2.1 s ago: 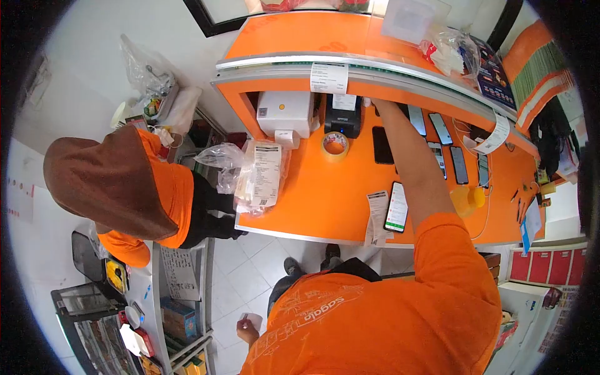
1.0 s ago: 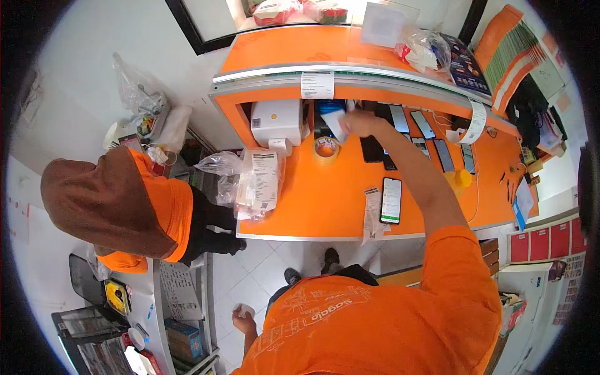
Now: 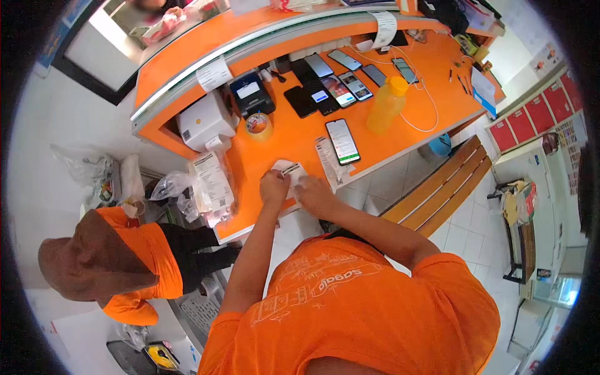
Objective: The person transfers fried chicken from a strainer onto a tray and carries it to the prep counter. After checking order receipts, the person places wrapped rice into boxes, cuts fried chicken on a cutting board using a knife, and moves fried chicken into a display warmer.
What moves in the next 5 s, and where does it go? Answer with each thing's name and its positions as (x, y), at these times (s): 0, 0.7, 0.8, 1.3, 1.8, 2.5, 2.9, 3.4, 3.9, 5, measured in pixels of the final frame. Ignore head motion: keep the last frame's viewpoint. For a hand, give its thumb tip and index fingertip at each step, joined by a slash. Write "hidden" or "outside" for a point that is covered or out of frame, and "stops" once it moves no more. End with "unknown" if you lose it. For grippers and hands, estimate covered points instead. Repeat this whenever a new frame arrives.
printed order receipt: (290, 174) (266, 220) (260, 224) (259, 290) (226, 284) (204, 293) (217, 289) (222, 294) (292, 326) (305, 347)
printed order receipt: (247, 90) (247, 90) (247, 90) (247, 90) (247, 90) (247, 90) (247, 90) (247, 90) (247, 90) (278, 175)
left hand: (290, 176)/(281, 178) (271, 222)/(267, 223) (264, 228)/(261, 227) (262, 296)/(259, 291) (205, 307)/(212, 288) (187, 340)/(198, 291) (216, 300)/(188, 298) (222, 304)/(204, 302) (288, 327)/(280, 326) (303, 352)/(296, 352)
right hand: (301, 202)/(300, 190) (319, 194)/(323, 182) (312, 189)/(317, 175) (256, 92)/(251, 79) (247, 93)/(245, 84) (250, 95)/(238, 81) (249, 94)/(239, 81) (249, 94)/(235, 77) (238, 73)/(236, 64) (266, 193)/(261, 188)

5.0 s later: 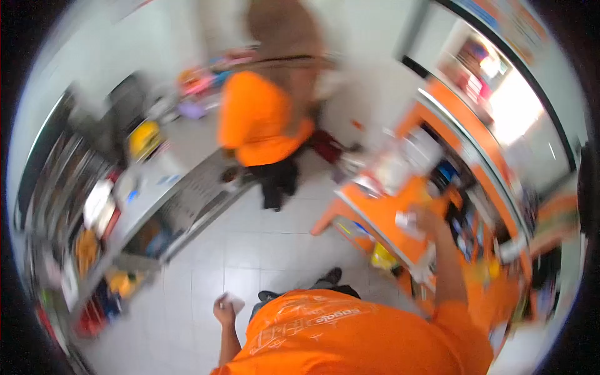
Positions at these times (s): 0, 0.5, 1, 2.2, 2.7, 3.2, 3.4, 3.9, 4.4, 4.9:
printed order receipt: (233, 304) (164, 268) (75, 243) (20, 189) (22, 193) stops
printed order receipt: (409, 222) (223, 258) (104, 213) (25, 175) (24, 184) stops
left hand: (229, 304)/(225, 296) (159, 271)/(156, 267) (71, 244)/(70, 242) unknown
right hand: (409, 219)/(408, 214) (211, 262)/(202, 255) (89, 207)/(87, 206) (23, 182)/(22, 174) (23, 191)/(20, 181) (62, 229)/(63, 225) (61, 248)/(61, 243) (53, 268)/(54, 265) (60, 265)/(62, 266) (57, 260)/(60, 264)

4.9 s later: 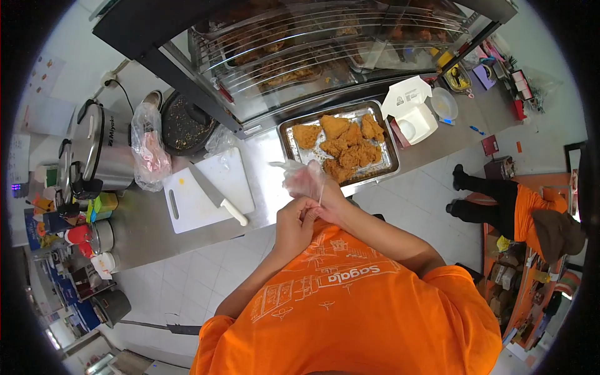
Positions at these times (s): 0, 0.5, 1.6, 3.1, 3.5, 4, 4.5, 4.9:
white-handled kitchen knife: (216, 195) (216, 195) (214, 184) (403, 171) (402, 172) (402, 161) (398, 162) (412, 168)
clear plastic glove: (302, 179) (278, 191) hidden hidden hidden hidden hidden hidden
left hand: (317, 208)/(316, 209) (309, 226)/(309, 225) (245, 243)/(241, 236) (343, 174)/(344, 163) (343, 174)/(345, 163) (341, 177)/(343, 163) (343, 173)/(343, 160) (346, 173)/(347, 161)
right hand: (311, 164)/(290, 169) (267, 180)/(260, 176) (236, 200)/(237, 188) (434, 205)/(420, 187) (427, 199)/(417, 188) (419, 184)/(416, 182) (418, 179)/(415, 176) (426, 207)/(422, 201)

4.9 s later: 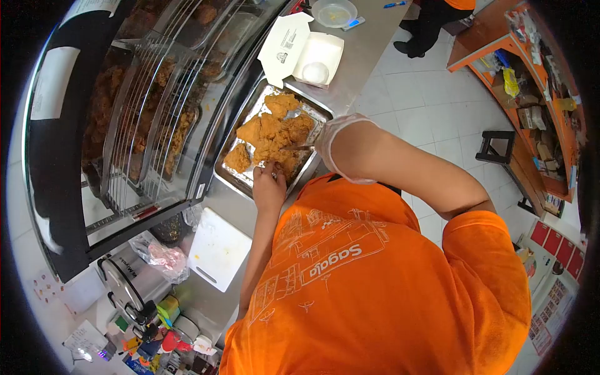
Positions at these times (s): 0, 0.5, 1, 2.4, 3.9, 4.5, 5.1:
white-handled kitchen knife: (304, 146) (305, 151) (307, 152) (307, 154) (319, 148) (215, 226) (221, 223)
left hand: (280, 173)/(273, 161) (282, 175)/(273, 161) (282, 175)/(273, 160) (285, 174)/(272, 160) (283, 177)/(271, 161) (275, 253)/(274, 252) (313, 306)/(315, 304)
right hand: (357, 168)/(350, 161) (364, 188)/(349, 170) (359, 192)/(353, 175) (354, 190)/(349, 183) (377, 171)/(347, 146) (232, 225)/(224, 222) (270, 163)/(252, 148)

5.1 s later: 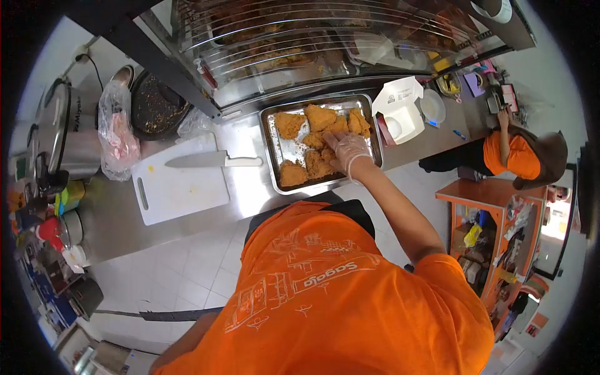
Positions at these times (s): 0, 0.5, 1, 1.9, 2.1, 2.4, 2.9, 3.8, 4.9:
white-handled kitchen knife: (212, 159) (212, 159) (212, 159) (212, 159) (212, 159) (212, 159) (198, 159) (203, 200) (209, 209)
fried chicken piece: hidden (357, 143) (348, 144) (331, 146) (323, 148) (247, 176) (185, 190) stops
fried chicken piece: (332, 155) (348, 163) stops
fried chicken piece: (337, 126) (337, 126) (336, 127) (298, 138) (298, 138) (298, 138) hidden hidden hidden
left hand: (245, 301)/(244, 299) (263, 302)/(262, 301) (273, 308)/(273, 306) (286, 314)/(287, 312) (290, 316)/(291, 313) (289, 320)/(291, 317) (237, 331)/(243, 328) (171, 203)/(168, 196) (176, 200)/(176, 198)
right hand: (332, 157)/(329, 133) (350, 167)/(356, 153) (324, 145)/(325, 126) (338, 156)/(336, 138) (334, 157)/(330, 141) (251, 193)/(254, 169) (211, 168)/(205, 157) (196, 222)/(194, 203) (211, 228)/(213, 217)

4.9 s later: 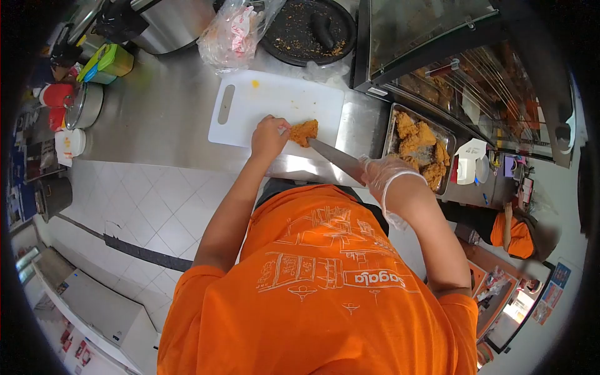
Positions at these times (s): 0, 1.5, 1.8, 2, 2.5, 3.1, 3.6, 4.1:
white-handled kitchen knife: (339, 159) (341, 164) (341, 165) (356, 134) (305, 98) (306, 109) stops
fried chicken piece: (303, 132) (304, 133) (304, 133) (303, 133) (307, 132) (415, 147) (480, 173) (470, 167)
left hand: (287, 131)/(287, 129) (288, 130)/(286, 128) (287, 130)/(285, 129) (284, 133)/(277, 127) (264, 182)/(261, 176) (286, 169)/(286, 161) (338, 164)/(340, 153) (359, 173)/(359, 163)
right hand: (374, 181)/(372, 170) (372, 188)/(374, 184) (374, 188)/(376, 185) (387, 173)/(386, 158) (321, 138)/(322, 127) (426, 160)/(402, 128) (482, 180)/(481, 173) (466, 163)/(466, 168)

